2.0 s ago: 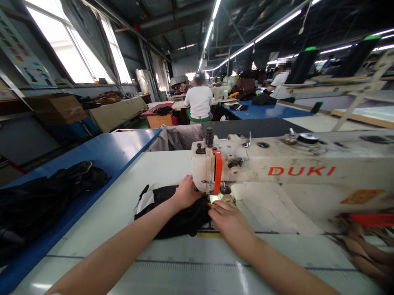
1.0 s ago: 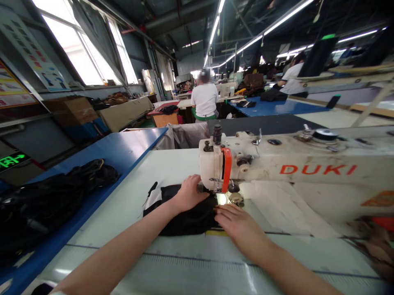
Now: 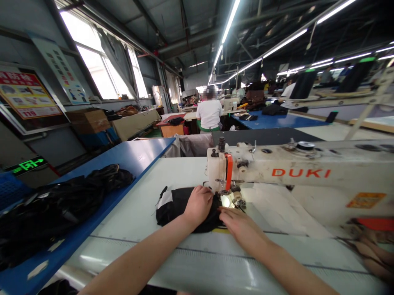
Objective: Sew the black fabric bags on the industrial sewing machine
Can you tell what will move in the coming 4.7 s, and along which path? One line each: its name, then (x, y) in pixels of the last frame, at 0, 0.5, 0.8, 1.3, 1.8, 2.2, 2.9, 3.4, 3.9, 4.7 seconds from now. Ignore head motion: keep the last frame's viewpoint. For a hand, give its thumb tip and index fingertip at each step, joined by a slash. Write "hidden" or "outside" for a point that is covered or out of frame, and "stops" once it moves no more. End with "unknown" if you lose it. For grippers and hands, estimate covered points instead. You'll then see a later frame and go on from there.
left hand: (213, 196)/(215, 199) (214, 206)/(218, 204) (214, 207)/(217, 209) (219, 210)/(220, 210) (221, 209)/(216, 211) (221, 209)/(217, 211) (219, 209)/(214, 212) (219, 208)/(215, 210) (217, 210)/(216, 212) (220, 214)/(219, 218)
right hand: (229, 220)/(219, 221) (227, 220)/(218, 219) (227, 220)/(219, 221) (226, 225)/(219, 225) (226, 227)/(219, 225) (225, 227)/(218, 225) (226, 228)/(218, 224) (226, 228)/(218, 225) (228, 234)/(217, 228) (237, 218)/(227, 220)

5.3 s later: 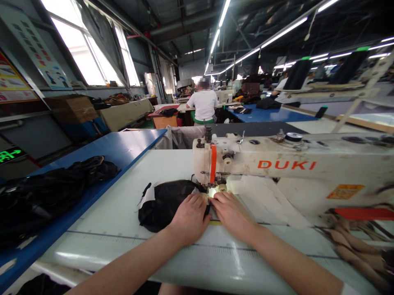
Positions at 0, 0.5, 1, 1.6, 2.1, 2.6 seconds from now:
black zippered fabric bag: (171, 204) (170, 203) (169, 202) (171, 198) (172, 198) (173, 192)
left hand: (211, 215)/(209, 203) (209, 211)/(208, 202) (209, 210)/(209, 201) (206, 213)/(209, 206) (206, 213)/(208, 207) (206, 203)/(209, 198)
right hand: (215, 206)/(212, 206) (214, 204)/(210, 202) (214, 205)/(210, 203) (213, 214)/(209, 217) (215, 208)/(209, 208) (215, 204)/(212, 205)

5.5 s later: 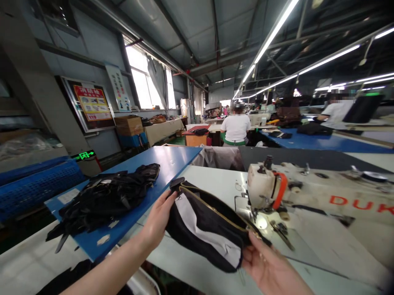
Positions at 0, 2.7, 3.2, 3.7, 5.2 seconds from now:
black zippered fabric bag: (206, 228) (236, 285) (233, 291) (234, 290) (244, 278)

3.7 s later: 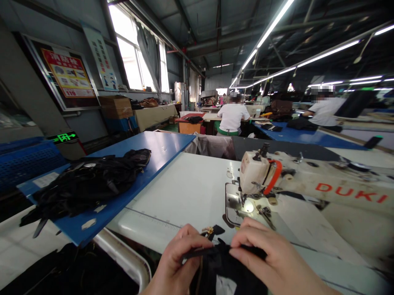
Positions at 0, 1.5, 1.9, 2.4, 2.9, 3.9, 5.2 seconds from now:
black zippered fabric bag: (225, 269) (234, 257) (225, 258) (226, 259) (232, 260) (194, 200) (198, 199)
left hand: (201, 250)/(212, 247) (225, 251)/(222, 241) (223, 235)/(219, 234) (225, 240)/(223, 221) (218, 233)/(227, 222) (218, 207)/(222, 206) (222, 213)/(228, 209)
right hand: (234, 249)/(237, 258) (225, 208)/(224, 211) (226, 233)/(225, 233) (230, 225)/(232, 237) (231, 218)/(230, 228) unknown

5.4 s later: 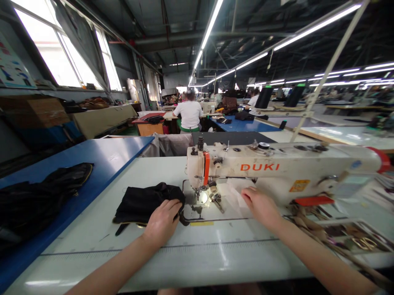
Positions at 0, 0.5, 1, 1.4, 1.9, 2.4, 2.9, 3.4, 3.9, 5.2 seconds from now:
black zippered fabric bag: (150, 206) (154, 202) (151, 202) (153, 201) (164, 200) (164, 200) (164, 200) (165, 201) (164, 204) (163, 207)
small translucent white sheet: (238, 199) (213, 212) (191, 212) (193, 212) (199, 213) (197, 212) (198, 212) stops
left hand: (178, 212)/(183, 205) (180, 209)/(187, 204) (178, 204)/(183, 199) (179, 205)/(185, 199) (195, 215)/(196, 213) (194, 209)/(195, 208) (195, 215)/(196, 214) (197, 217)/(195, 217) (197, 217)/(194, 220) (186, 232)/(196, 215)
right hand: (246, 194)/(244, 200) (216, 214)/(211, 215) (198, 218)/(194, 220) (207, 226)/(199, 217) (205, 221)/(199, 221) (205, 220)/(198, 217) (202, 213)/(198, 213) (206, 222)/(202, 223) (207, 221)/(202, 222) (205, 223)/(196, 220)

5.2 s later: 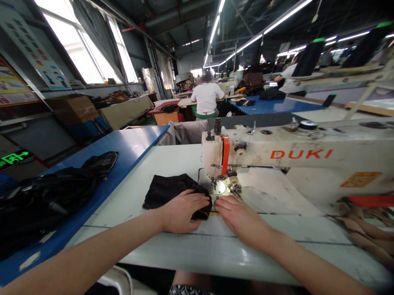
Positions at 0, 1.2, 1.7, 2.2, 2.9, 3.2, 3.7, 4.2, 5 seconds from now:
black zippered fabric bag: (177, 195) (177, 193) (177, 194) (182, 186) (182, 182) (182, 181) (181, 177) (181, 176) (176, 262)
small translucent white sheet: (215, 205) (214, 203) (214, 203) (217, 189) (216, 187) (216, 187) (218, 187) (217, 186) (197, 218)
left hand: (202, 221)/(213, 205) (203, 208)/(207, 208) (206, 208)/(208, 207) (211, 194)/(210, 195) (210, 192)/(210, 192) (210, 190)/(209, 191) (208, 185)/(209, 185) (208, 186)/(208, 187) (135, 259)/(150, 229)
right hand: (222, 215)/(212, 210) (223, 215)/(212, 210) (222, 214)/(212, 210) (224, 199)/(215, 197) (223, 195)/(216, 194) (223, 194)/(217, 193) (226, 195)/(220, 193) (227, 196)/(221, 193) (202, 209)/(199, 212)

